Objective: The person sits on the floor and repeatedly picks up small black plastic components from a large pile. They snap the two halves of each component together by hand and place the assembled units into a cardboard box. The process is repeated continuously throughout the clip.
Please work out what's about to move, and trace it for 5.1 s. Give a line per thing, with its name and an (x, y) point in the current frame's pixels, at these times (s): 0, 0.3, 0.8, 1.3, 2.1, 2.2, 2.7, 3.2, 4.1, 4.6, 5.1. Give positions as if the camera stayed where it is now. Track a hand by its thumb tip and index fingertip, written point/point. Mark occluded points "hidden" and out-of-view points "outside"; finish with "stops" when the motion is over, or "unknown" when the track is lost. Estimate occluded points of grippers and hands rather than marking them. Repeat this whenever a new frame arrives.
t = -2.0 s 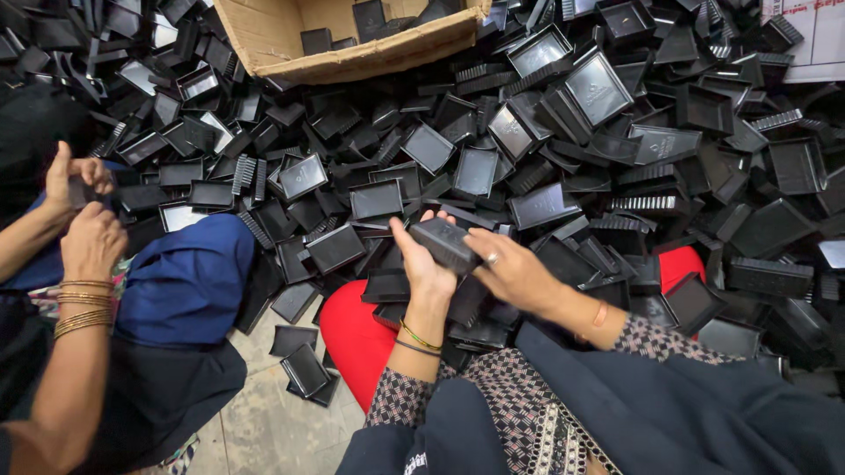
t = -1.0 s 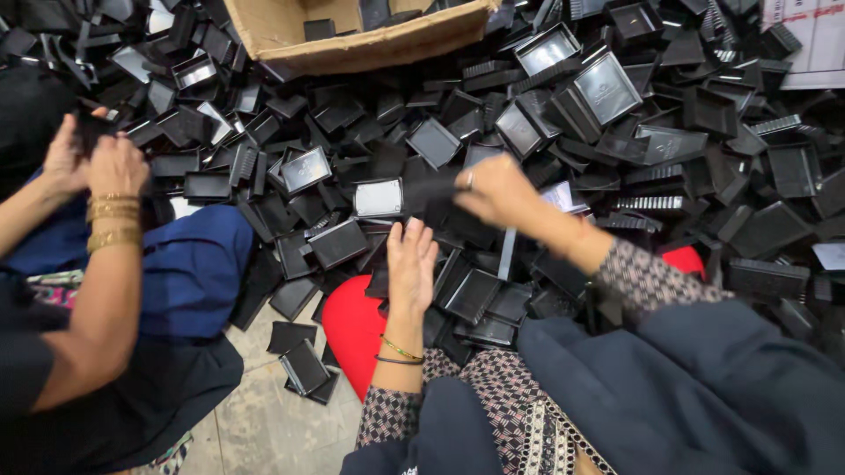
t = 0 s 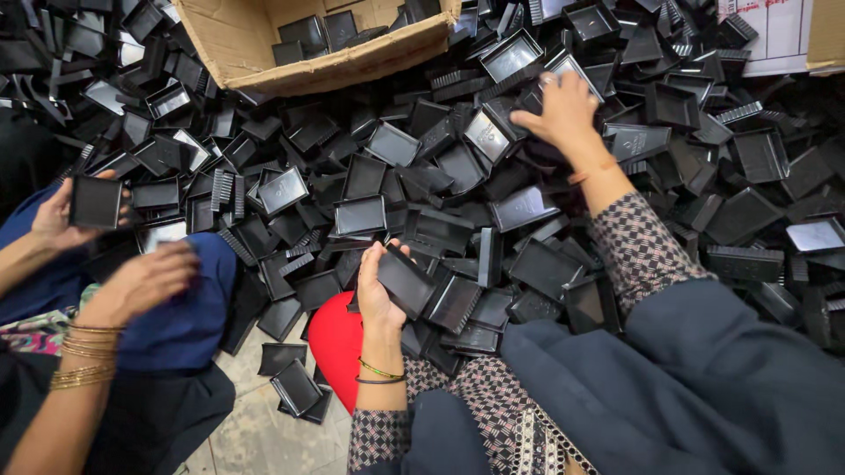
black plastic case half: (404, 281) (422, 278) (413, 298) (446, 256) (453, 277) (448, 267) (441, 291) hidden hidden hidden hidden
black ribbed plastic case half: hidden hidden hidden (472, 235) (468, 244) (457, 254) (442, 285) hidden hidden hidden hidden
glossy black embossed case half: (573, 79) (630, 147) stops
black plastic case half: hidden hidden hidden hidden hidden hidden hidden hidden (443, 306) (430, 286) (436, 273)
black ribbed plastic case half: hidden hidden hidden hidden (473, 208) (473, 208) (473, 208) (467, 205) (435, 211) (435, 239) (442, 265)
left hand: (374, 248)/(379, 254) (395, 244)/(399, 245) (388, 261)/(392, 260) (439, 230)/(441, 216) (403, 229)/(450, 214) (398, 233)/(435, 213) (382, 263)/(413, 264) (349, 266)/(371, 255) (406, 258)/(433, 249) (365, 245)/(403, 221) (377, 242)/(419, 234)
right hand: (511, 125)/(539, 86) (473, 189)/(468, 168) (609, 187)/(605, 173) (470, 284)/(467, 245) (475, 267)/(471, 225) (465, 282)/(460, 241) (471, 306)/(460, 271) (463, 206)/(480, 168) (471, 218)/(467, 206) (443, 272)/(438, 234) (461, 304)/(448, 260)

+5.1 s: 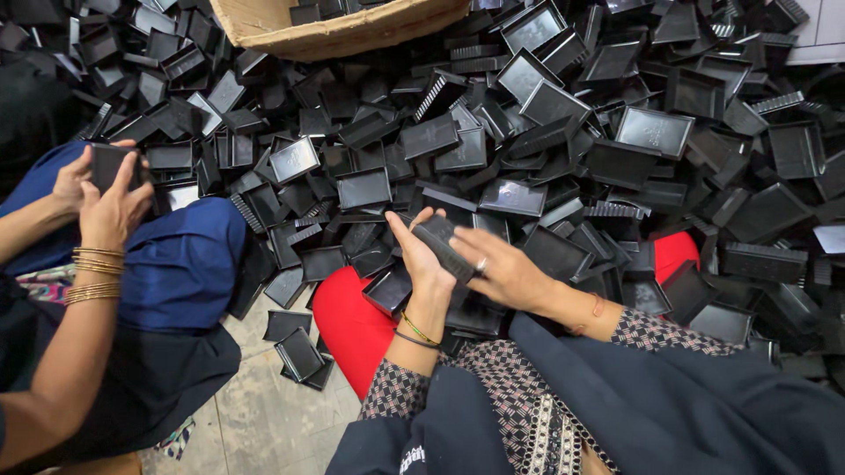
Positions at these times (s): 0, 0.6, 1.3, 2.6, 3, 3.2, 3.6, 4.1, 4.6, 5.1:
black plastic case half: (442, 252) (407, 125) hidden hidden hidden hidden hidden hidden hidden hidden
black ribbed plastic case half: (449, 244) (412, 114) hidden hidden hidden hidden hidden hidden hidden hidden
black plastic case half: hidden hidden (427, 250) (423, 224) (424, 158) hidden hidden hidden hidden hidden
black ribbed plastic case half: hidden hidden (448, 253) (442, 230) (424, 139) hidden hidden hidden hidden hidden
black plastic case half: hidden hidden hidden hidden hidden hidden (431, 181) (377, 272) (433, 246) (436, 245)
black ribbed plastic case half: hidden hidden hidden hidden hidden hidden hidden (419, 201) (454, 212) (443, 237)
left hand: (385, 217)/(428, 211) (331, 251)/(339, 216) (403, 219)/(420, 212) (434, 216)/(415, 189) (387, 225)/(373, 199) (359, 227)/(361, 212) (371, 228)/(369, 219) (347, 242)/(346, 240) (385, 212)/(411, 187) (383, 212)/(422, 202)
right hand: (465, 284)/(455, 239) (457, 162)/(434, 127) (464, 260)/(461, 242) (460, 264)/(454, 219) (472, 172)/(473, 137) (429, 12)/outside (445, 183)/(451, 178) (439, 211)/(445, 204) (464, 233)/(463, 202) (458, 277)/(454, 229)

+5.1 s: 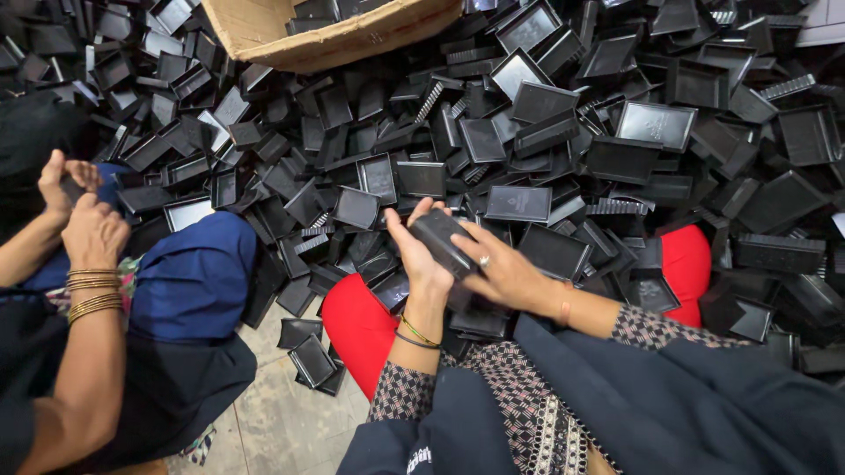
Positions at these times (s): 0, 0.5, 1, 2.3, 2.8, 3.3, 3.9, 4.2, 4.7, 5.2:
black plastic case half: (441, 248) (418, 36) hidden hidden hidden hidden hidden hidden hidden hidden
black ribbed plastic case half: (448, 240) (421, 27) hidden hidden hidden hidden hidden hidden hidden hidden
black plastic case half: hidden hidden (498, 196) (464, 219) (447, 238) (379, 151) hidden hidden hidden hidden
black ribbed plastic case half: hidden hidden hidden (476, 211) (455, 233) (382, 139) hidden hidden hidden hidden
black plastic case half: hidden hidden hidden hidden hidden hidden (413, 118) (373, 242) (400, 278) (445, 242)
black ribbed plastic case half: hidden hidden hidden hidden hidden hidden hidden hidden (372, 170) (459, 227)
left hand: (388, 217)/(425, 206) (330, 222)/(364, 198) (408, 220)/(420, 209) (451, 194)/(467, 183) (394, 204)/(432, 203) (315, 251)/(334, 211) (386, 225)/(386, 213) (344, 231)/(334, 208) (364, 246)/(378, 247) (435, 223)/(429, 196)
right hand: (464, 279)/(457, 232) (435, 71)/(436, 29) (505, 216)/(499, 188) (490, 254)/(488, 211) (466, 284)/(464, 231) (444, 175)/(416, 142) (432, 120)/(433, 109) (400, 203)/(406, 215) (377, 161)/(374, 147) (489, 290)/(461, 235)

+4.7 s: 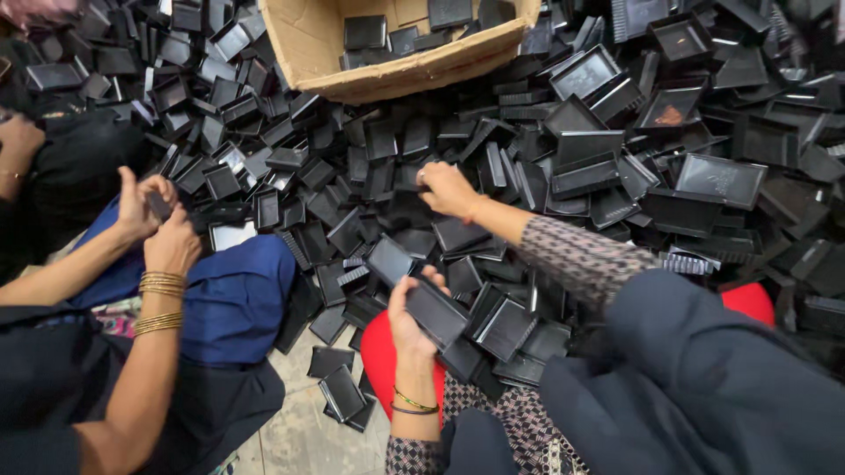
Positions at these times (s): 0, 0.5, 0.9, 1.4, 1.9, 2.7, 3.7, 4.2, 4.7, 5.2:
black plastic case half: (436, 313) (484, 279) (501, 262) (492, 283) outside hidden hidden hidden hidden hidden
black ribbed plastic case half: (412, 201) (502, 267) (511, 256) (501, 279) outside hidden hidden hidden hidden hidden
black plastic case half: hidden hidden hidden hidden hidden (457, 247) (461, 255) (472, 266) (457, 206) outside
black ribbed plastic case half: hidden hidden hidden hidden hidden (440, 164) (479, 243) (478, 260) (461, 198) outside
left hand: (401, 278)/(414, 279) (476, 260)/(470, 231) (452, 243)/(481, 218) (443, 244)/(480, 240) (387, 260)/(392, 233) (477, 242)/(456, 210) (439, 241)/(460, 229) (472, 250)/(459, 226) (444, 258)/(422, 232) (438, 264)/(435, 258)
right hand: (417, 192)/(415, 179) (534, 337)/(507, 278) (520, 285)/(519, 250) (515, 317)/(509, 271) (489, 36)/outside (455, 211)/(443, 184) (493, 289)/(497, 235) (494, 307)/(495, 262) (508, 219)/(521, 187) (498, 232)/(490, 199)

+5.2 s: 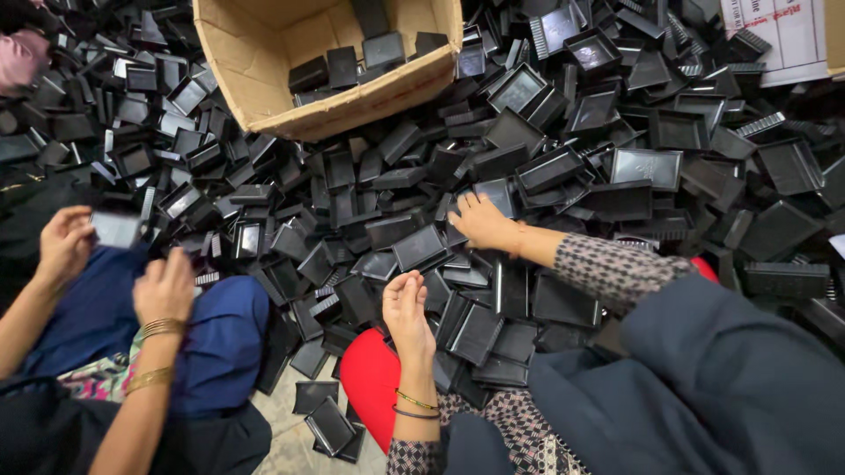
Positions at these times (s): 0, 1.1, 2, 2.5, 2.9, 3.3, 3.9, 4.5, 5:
black plastic case half: hidden (454, 250) (450, 295) (333, 13) hidden hidden hidden hidden hidden
black ribbed plastic case half: hidden (465, 242) (452, 288) (334, 7) hidden hidden hidden hidden hidden
black plastic case half: hidden hidden hidden hidden hidden (518, 169) (451, 268) (436, 285) (455, 293)
black ribbed plastic case half: hidden hidden hidden hidden hidden hidden (458, 259) (470, 267) (464, 286)
left hand: (410, 282)/(407, 277) (449, 245)/(452, 237) (405, 267)/(424, 274) (369, 281)/(385, 267) (417, 266)/(430, 265) (432, 263)/(440, 264) (448, 272)/(422, 251) (395, 266)/(421, 244) (402, 264)/(438, 251)
right hand: (465, 245)/(453, 215) (476, 282)/(483, 225) (478, 317)/(483, 278) (374, 109)/(379, 64) (465, 195)/(465, 192) (489, 206)/(484, 198) (480, 273)/(491, 254) (480, 302)/(477, 261) (473, 327)/(459, 278)

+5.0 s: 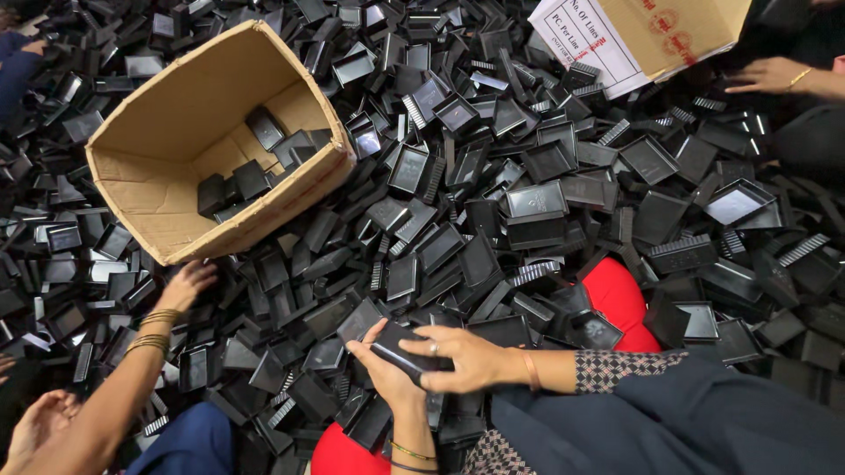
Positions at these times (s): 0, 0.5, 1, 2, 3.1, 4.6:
black plastic case half: (405, 358) (395, 372) hidden hidden hidden hidden
black ribbed plastic case half: (412, 348) (395, 364) hidden hidden hidden hidden
black plastic case half: hidden hidden hidden (384, 362) (359, 375) hidden
black ribbed plastic case half: hidden hidden hidden (390, 220) (359, 367) hidden
left hand: (348, 346)/(382, 321) (345, 366)/(361, 353) (319, 388)/(336, 366) (325, 358)/(357, 340) (298, 382)/(326, 356) (368, 328)/(365, 294)
right hand: (429, 387)/(403, 343) (431, 388)/(413, 354) (364, 251)/(363, 239) (389, 242)/(384, 216) (401, 378)/(372, 348) (381, 326)/(396, 314)

